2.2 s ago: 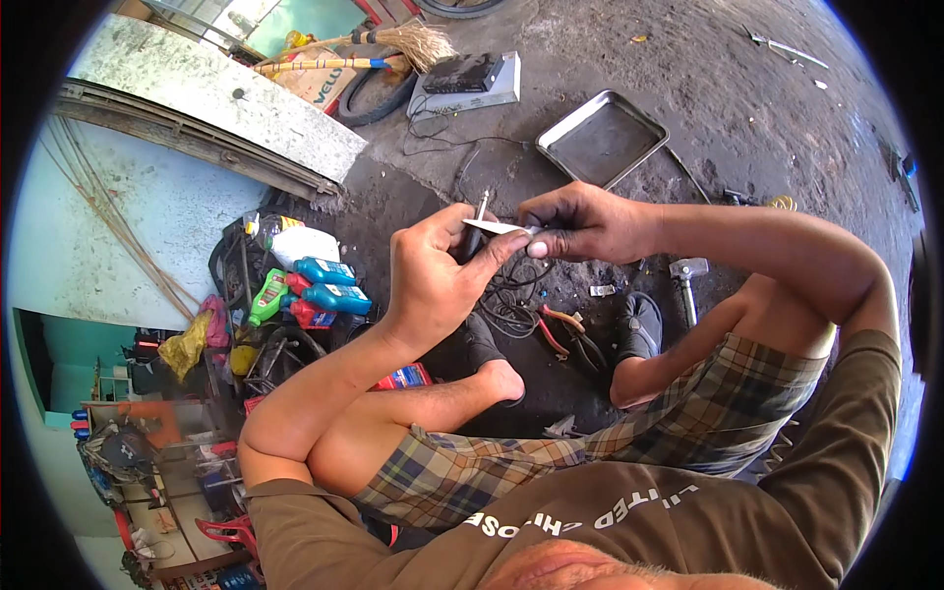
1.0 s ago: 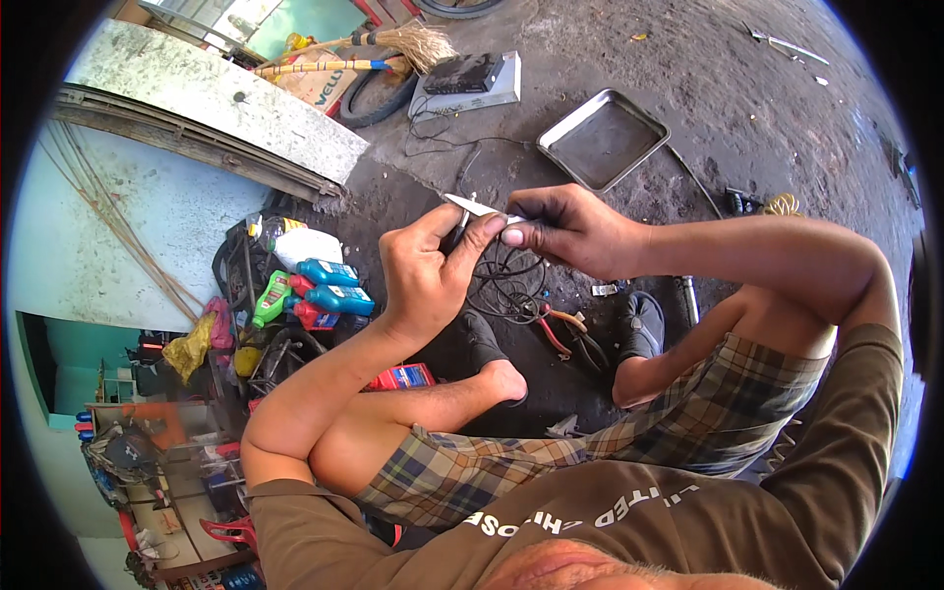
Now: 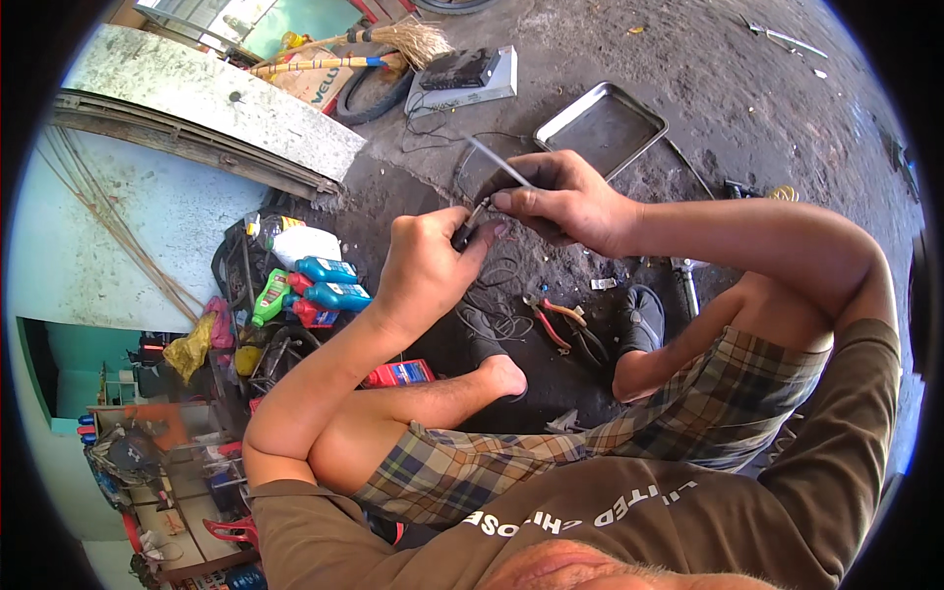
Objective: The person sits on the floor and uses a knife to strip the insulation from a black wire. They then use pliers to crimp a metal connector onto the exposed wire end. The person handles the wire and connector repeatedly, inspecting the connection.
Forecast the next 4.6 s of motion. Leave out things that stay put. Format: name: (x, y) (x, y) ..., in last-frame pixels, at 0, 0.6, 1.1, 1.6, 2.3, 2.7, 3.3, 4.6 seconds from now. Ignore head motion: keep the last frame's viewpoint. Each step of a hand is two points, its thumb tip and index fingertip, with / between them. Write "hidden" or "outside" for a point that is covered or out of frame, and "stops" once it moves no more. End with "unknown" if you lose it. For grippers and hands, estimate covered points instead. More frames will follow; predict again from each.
knife with steel blade: (509, 170) (517, 154) (517, 156) (516, 156) (516, 140) (520, 139) (529, 138) (600, 275)
black cable with metal jack plug: (490, 280) (501, 282) (500, 283) (501, 283) (490, 266) (498, 265) (511, 261) (471, 241)
left hand: (500, 226)/(473, 235) (480, 231)/(471, 249) (480, 231)/(470, 252) (479, 231)/(471, 251) (483, 224)/(478, 227) (491, 236)/(485, 227) (500, 234)/(494, 219) (464, 208)/(467, 202)
right hand: (496, 201)/(494, 203) (489, 189)/(499, 206) (490, 191)/(501, 209) (491, 192)/(500, 207) (490, 175)/(496, 185) (492, 157)/(512, 188) (496, 151)/(521, 184) (604, 336)/(603, 319)

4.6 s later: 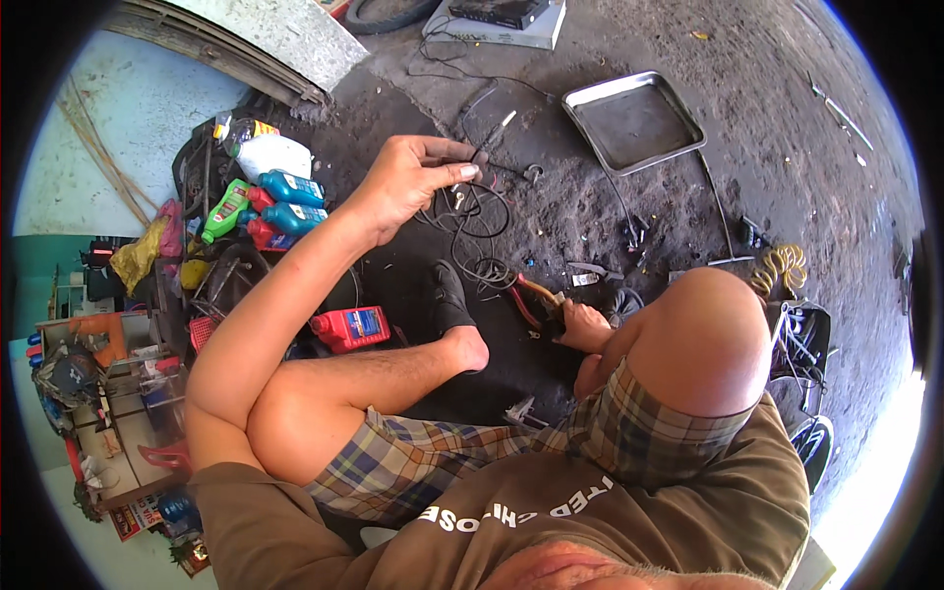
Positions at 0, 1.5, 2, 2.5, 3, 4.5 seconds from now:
black cable with metal jack plug: (472, 209) (452, 165) (458, 181) (457, 169) (456, 178) (457, 202)
red-handled cutting pliers: (527, 295) (527, 295) (514, 277) (539, 180) (492, 181) (492, 202)
dark-handled combination pliers: (558, 317) (561, 242) stops
left hand: (475, 170)/(478, 161) (454, 124)/(454, 114) (451, 137)/(451, 136) (447, 128)/(449, 123) (458, 134)/(457, 124) (469, 164)/(471, 155)
right hand: (571, 325)/(574, 307) (556, 238)/(557, 224) (525, 288)/(527, 274) (517, 184)/(532, 199) (475, 194)/(484, 190) (473, 212)/(472, 211)

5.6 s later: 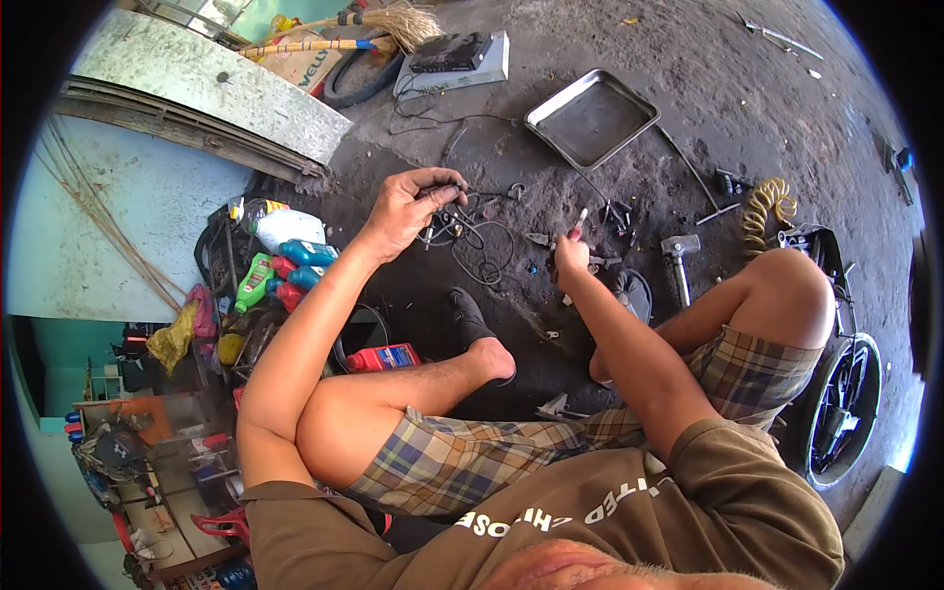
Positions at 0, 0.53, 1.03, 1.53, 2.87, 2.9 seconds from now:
black cable with metal jack plug: (469, 233) (409, 184) (356, 167) (405, 162) (429, 141) (429, 141)
red-handled cutting pliers: (574, 236) (553, 282) stops
left hand: (453, 192)/(463, 185) (382, 131)/(386, 140) (325, 98)/(323, 104) (376, 153)/(366, 147) (489, 281)/(497, 282) (489, 282)/(497, 282)
right hand: (559, 236)/(564, 248) (546, 276)/(564, 270) (557, 242)/(566, 230) (657, 176)/(657, 166) (629, 218)/(612, 201) (630, 218)/(613, 202)

